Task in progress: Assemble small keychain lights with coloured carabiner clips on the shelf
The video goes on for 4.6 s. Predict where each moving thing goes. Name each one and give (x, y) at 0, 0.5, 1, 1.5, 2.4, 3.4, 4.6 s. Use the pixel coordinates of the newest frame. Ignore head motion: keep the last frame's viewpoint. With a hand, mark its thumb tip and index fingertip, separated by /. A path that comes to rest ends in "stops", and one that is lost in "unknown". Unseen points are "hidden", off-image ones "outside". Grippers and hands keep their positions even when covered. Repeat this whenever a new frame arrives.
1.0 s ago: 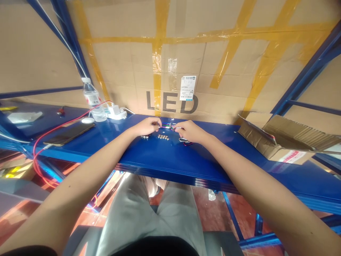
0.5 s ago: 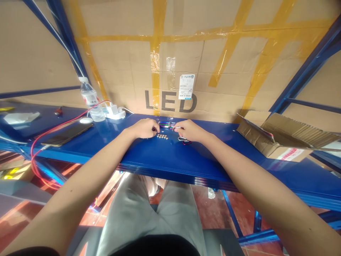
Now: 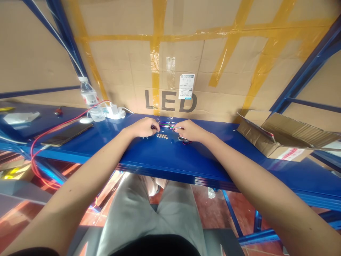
purple keychain light: (154, 128) (153, 128) (153, 127) (167, 125) (170, 124) (170, 120) (170, 121)
left hand: (154, 132)/(159, 133) (152, 132)/(158, 134) (152, 133)/(158, 133) (166, 122)/(168, 127) (170, 125)/(169, 127) (174, 122)/(171, 124) (173, 121)/(170, 120)
right hand: (175, 130)/(181, 134) (175, 130)/(182, 134) (175, 130)/(182, 134) (175, 126)/(179, 132) (174, 122)/(176, 121) (170, 119)/(176, 118) (174, 125)/(174, 125)

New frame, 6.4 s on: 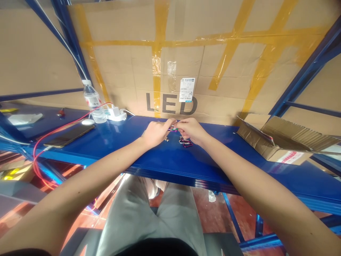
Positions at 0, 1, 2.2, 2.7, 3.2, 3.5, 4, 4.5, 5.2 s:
purple keychain light: (172, 126) (161, 125) (142, 133) stops
purple keychain light: hidden hidden (162, 128) (162, 128) (162, 128) (162, 128) (163, 129) (166, 124) (170, 121)
purple carabiner clip: (177, 128) (182, 137) (184, 140) stops
purple carabiner clip: hidden (173, 130) (173, 130) (173, 130) (173, 130) (173, 130) (173, 130) (175, 126) (178, 123)
left hand: (170, 128)/(173, 121) (164, 124)/(167, 123) (144, 128)/(141, 128) (145, 127)/(144, 130) (145, 125)/(142, 127) (154, 124)/(156, 125) (161, 129)/(163, 129) (167, 125)/(168, 124) (167, 122)/(169, 122)
right hand: (173, 127)/(183, 129) (187, 138)/(184, 139) (186, 135)/(184, 137) (186, 134)/(183, 136) (175, 133)/(175, 134) (175, 132)/(176, 134) (175, 132)/(175, 133) (173, 128)/(172, 127) (175, 122)/(176, 123)

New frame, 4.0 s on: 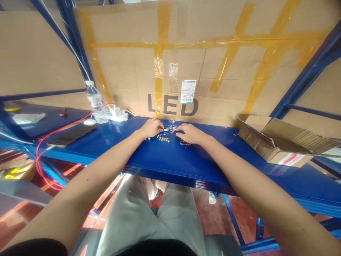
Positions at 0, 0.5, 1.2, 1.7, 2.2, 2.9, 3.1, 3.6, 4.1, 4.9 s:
purple keychain light: (164, 129) (167, 125) (171, 122) (171, 127) (172, 129) (171, 129) (169, 131) (167, 129) (164, 129) (165, 135)
purple carabiner clip: (174, 132) (175, 127) (179, 124) (178, 127) (177, 130) (176, 128) (176, 128) (175, 127) (178, 125) (179, 125)
left hand: (162, 129)/(164, 130) (168, 126)/(169, 125) (169, 123)/(170, 123) (166, 127)/(168, 132) (172, 131)/(170, 130) (176, 127)/(169, 135) (176, 126)/(170, 133) (172, 125)/(164, 133) (172, 125)/(170, 128) (162, 135)/(164, 140)
right hand: (176, 133)/(176, 134) (174, 129)/(172, 128) (176, 123)/(177, 124) (179, 127)/(181, 133) (175, 129)/(181, 133) (177, 126)/(176, 132) (177, 125)/(175, 130) (178, 124)/(172, 129) (180, 122)/(179, 127) (179, 124)/(180, 130)

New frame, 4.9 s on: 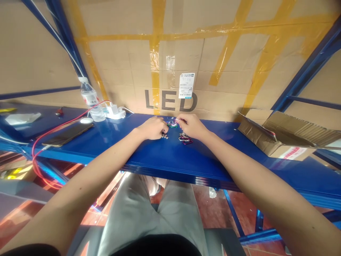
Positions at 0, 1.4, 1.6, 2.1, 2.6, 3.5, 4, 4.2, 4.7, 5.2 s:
purple keychain light: (163, 132) (160, 131) (160, 128) (169, 124) (170, 120) (167, 119) (162, 120) (163, 120) (166, 121) (167, 123)
purple carabiner clip: (177, 122) (177, 121) (177, 121) (176, 124) (175, 124) (169, 128) (183, 131) (184, 134) (185, 139) (185, 139)
left hand: (161, 132)/(163, 137) (156, 129)/(162, 133) (159, 126)/(165, 128) (175, 128)/(171, 127) (175, 123)/(172, 127) (174, 119)/(173, 121) (166, 122)/(166, 122) (166, 123)/(167, 123) (172, 123)/(171, 125) (175, 128)/(171, 126)
right hand: (178, 120)/(179, 126) (178, 120)/(179, 126) (178, 120)/(179, 126) (172, 121)/(175, 124) (171, 119)/(176, 119) (171, 127)/(172, 127) (184, 129)/(184, 131) (185, 133)/(184, 134) (187, 136)/(192, 135) (176, 126)/(178, 130)

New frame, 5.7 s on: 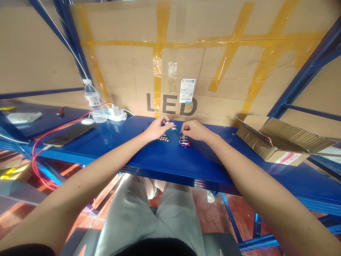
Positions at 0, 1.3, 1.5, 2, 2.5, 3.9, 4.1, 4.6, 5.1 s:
purple keychain light: (167, 124) (135, 133) (136, 133) (139, 134) stops
left hand: (174, 124)/(169, 123) (141, 130)/(141, 131) (142, 129)/(142, 130) (156, 118)/(157, 120) unknown
right hand: (184, 132)/(182, 133) (186, 129)/(186, 133) (185, 130)/(184, 134) (178, 129)/(176, 133) (177, 125)/(173, 126) (171, 127)/(172, 129) (173, 126)/(172, 128) (173, 128)/(173, 132) (172, 132)/(176, 134)

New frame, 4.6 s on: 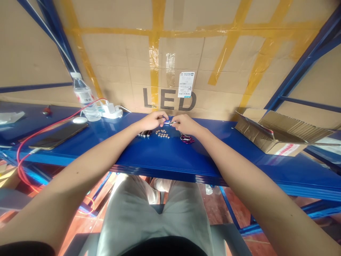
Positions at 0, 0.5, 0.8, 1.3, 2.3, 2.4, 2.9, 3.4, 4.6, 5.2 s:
green keychain light: (163, 119) (158, 126) (158, 127) (156, 124) (155, 121) (154, 119) (156, 122) (162, 127) (167, 120) (170, 116)
left hand: (164, 120)/(167, 121) (156, 127)/(161, 130) (156, 127)/(162, 130) (153, 126)/(160, 128) (155, 126)/(159, 128) (156, 124)/(158, 126) (159, 125)/(159, 125) (163, 127)/(162, 127) (172, 125)/(169, 122) (172, 119)/(171, 121)
right hand: (173, 124)/(173, 128) (171, 128)/(176, 131) (171, 128)/(176, 131) (171, 129)/(175, 132) (171, 129)/(174, 132) (171, 129)/(174, 132) (171, 129)/(175, 132) (171, 128)/(176, 131) (171, 118)/(172, 122) (171, 117)/(174, 115)

